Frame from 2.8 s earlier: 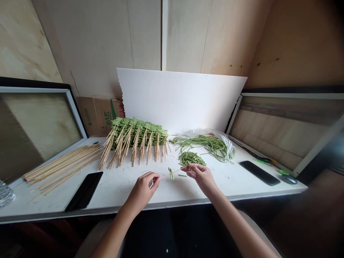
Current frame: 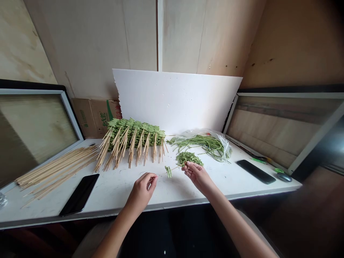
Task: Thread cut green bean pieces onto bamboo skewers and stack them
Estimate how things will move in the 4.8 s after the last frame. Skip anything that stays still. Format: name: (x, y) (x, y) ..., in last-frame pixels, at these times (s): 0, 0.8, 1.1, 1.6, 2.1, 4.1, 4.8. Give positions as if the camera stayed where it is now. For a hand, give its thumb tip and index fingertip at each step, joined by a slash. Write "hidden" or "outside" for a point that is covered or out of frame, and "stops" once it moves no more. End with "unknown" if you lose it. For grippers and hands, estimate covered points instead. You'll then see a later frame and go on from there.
bamboo skewer with green bean pieces: (168, 172) (167, 173) (167, 173) (171, 174) (171, 174) hidden (149, 176)
cut green bean piece: (170, 172) (170, 172) (169, 172) (173, 173) (173, 173) hidden (151, 176)
cut green bean piece: (185, 166) (183, 166) (184, 167) (181, 170) (175, 173) hidden (152, 175)
right hand: (189, 162)/(185, 164) (189, 162)/(185, 165) (188, 164)/(185, 166) (183, 168)/(181, 170) (177, 171)/(175, 176) (204, 138)/(206, 141) (213, 116)/(212, 116)

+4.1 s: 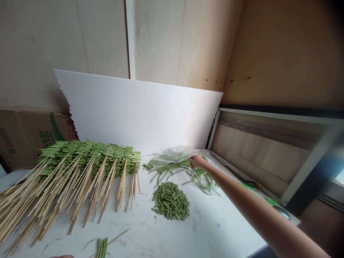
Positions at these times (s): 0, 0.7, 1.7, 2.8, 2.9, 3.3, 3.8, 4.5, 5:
long green bean: hidden (174, 149) outside outside outside outside (44, 216) outside outside
right hand: (187, 161)/(189, 165) (197, 145)/(196, 144) (152, 207)/(147, 205) outside outside outside outside outside/(151, 252) outside

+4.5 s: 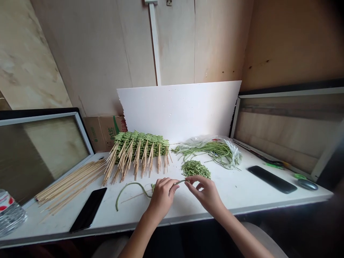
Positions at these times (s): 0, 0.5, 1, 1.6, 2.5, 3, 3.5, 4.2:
long green bean: (147, 193) (143, 193) (144, 193) (143, 191) (142, 190) (141, 191) (141, 191) (138, 195)
left hand: (177, 185)/(180, 182) (174, 191)/(182, 189) (174, 195)/(181, 200) (173, 188)/(178, 183) (175, 195)/(183, 201) (174, 190)/(182, 186) (177, 191)/(179, 186) (177, 194)/(182, 196)
right hand: (187, 183)/(185, 181) (182, 191)/(181, 190) (182, 194)/(182, 198) (193, 181)/(191, 183) (182, 194)/(183, 199) (191, 181)/(191, 182) (192, 181)/(189, 182) (183, 193)/(182, 196)

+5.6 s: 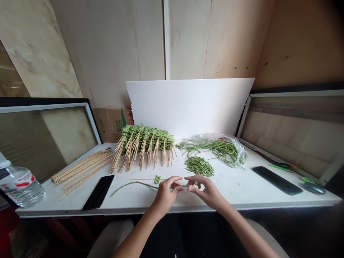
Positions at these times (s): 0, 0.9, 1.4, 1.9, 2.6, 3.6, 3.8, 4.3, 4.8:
left hand: (182, 186)/(183, 178) (183, 192)/(188, 197) (186, 188)/(186, 191) (181, 181)/(184, 184) (183, 187)/(183, 180) (179, 189)/(187, 193) (177, 186)/(183, 189) (177, 180)/(182, 181) (182, 186)/(184, 181)
right hand: (189, 184)/(186, 180) (185, 193)/(186, 195) (188, 186)/(187, 189) (196, 175)/(195, 176) (187, 184)/(185, 182) (184, 190)/(185, 192) (186, 188)/(187, 191) (196, 179)/(195, 179) (186, 185)/(184, 184)

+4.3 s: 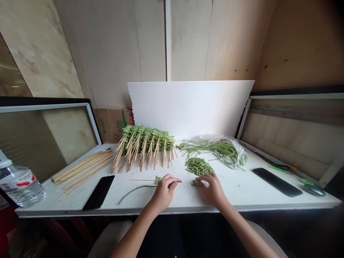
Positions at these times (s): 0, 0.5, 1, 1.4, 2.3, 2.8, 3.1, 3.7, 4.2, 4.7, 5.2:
long green bean: (146, 186) (149, 186) (149, 184) (152, 187) (150, 188) (152, 190) (150, 187) (158, 177) (166, 181) (175, 187) (176, 188)
left hand: (178, 181)/(182, 182) (183, 187)/(185, 182) (181, 188)/(185, 189) (177, 192)/(186, 201) (178, 183)/(185, 178) (182, 188)/(185, 182) (182, 187)/(184, 187) (168, 174)/(171, 176) (172, 177)/(179, 175) (184, 185)/(186, 180) (184, 186)/(187, 189)
right hand: (196, 180)/(196, 181) (187, 186)/(184, 185) (186, 187)/(186, 189) (185, 190)/(186, 196) (197, 179)/(195, 180) (186, 185)/(184, 186) (185, 187)/(185, 188) (193, 184)/(192, 187) (197, 180)/(197, 179) (188, 185)/(185, 183) (188, 186)/(187, 189)

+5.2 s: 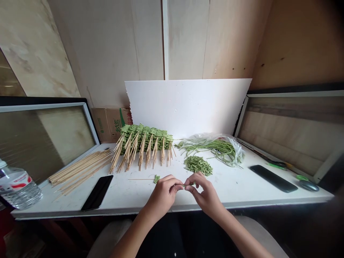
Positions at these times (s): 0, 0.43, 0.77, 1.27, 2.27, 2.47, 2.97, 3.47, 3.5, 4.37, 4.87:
long green bean: (175, 186) (162, 210) (159, 212) (159, 214) (172, 185) (176, 182) (178, 188) (164, 178) (164, 178) (172, 180) (178, 186)
left hand: (183, 184)/(186, 187) (175, 179)/(177, 184) (176, 178)/(177, 182) (178, 180)/(179, 185) (181, 184)/(184, 175) (181, 183)/(183, 185) (177, 187)/(185, 191) (168, 173)/(172, 176) (167, 173)/(171, 175) (175, 180)/(178, 171) (177, 185)/(182, 187)
right hand: (186, 184)/(186, 187) (192, 179)/(190, 181) (197, 175)/(197, 175) (204, 175)/(203, 177) (183, 183)/(182, 185) (186, 181)/(185, 183) (182, 187)/(184, 191) (193, 175)/(191, 174) (194, 174)/(192, 173) (181, 181)/(178, 176) (180, 184)/(181, 187)

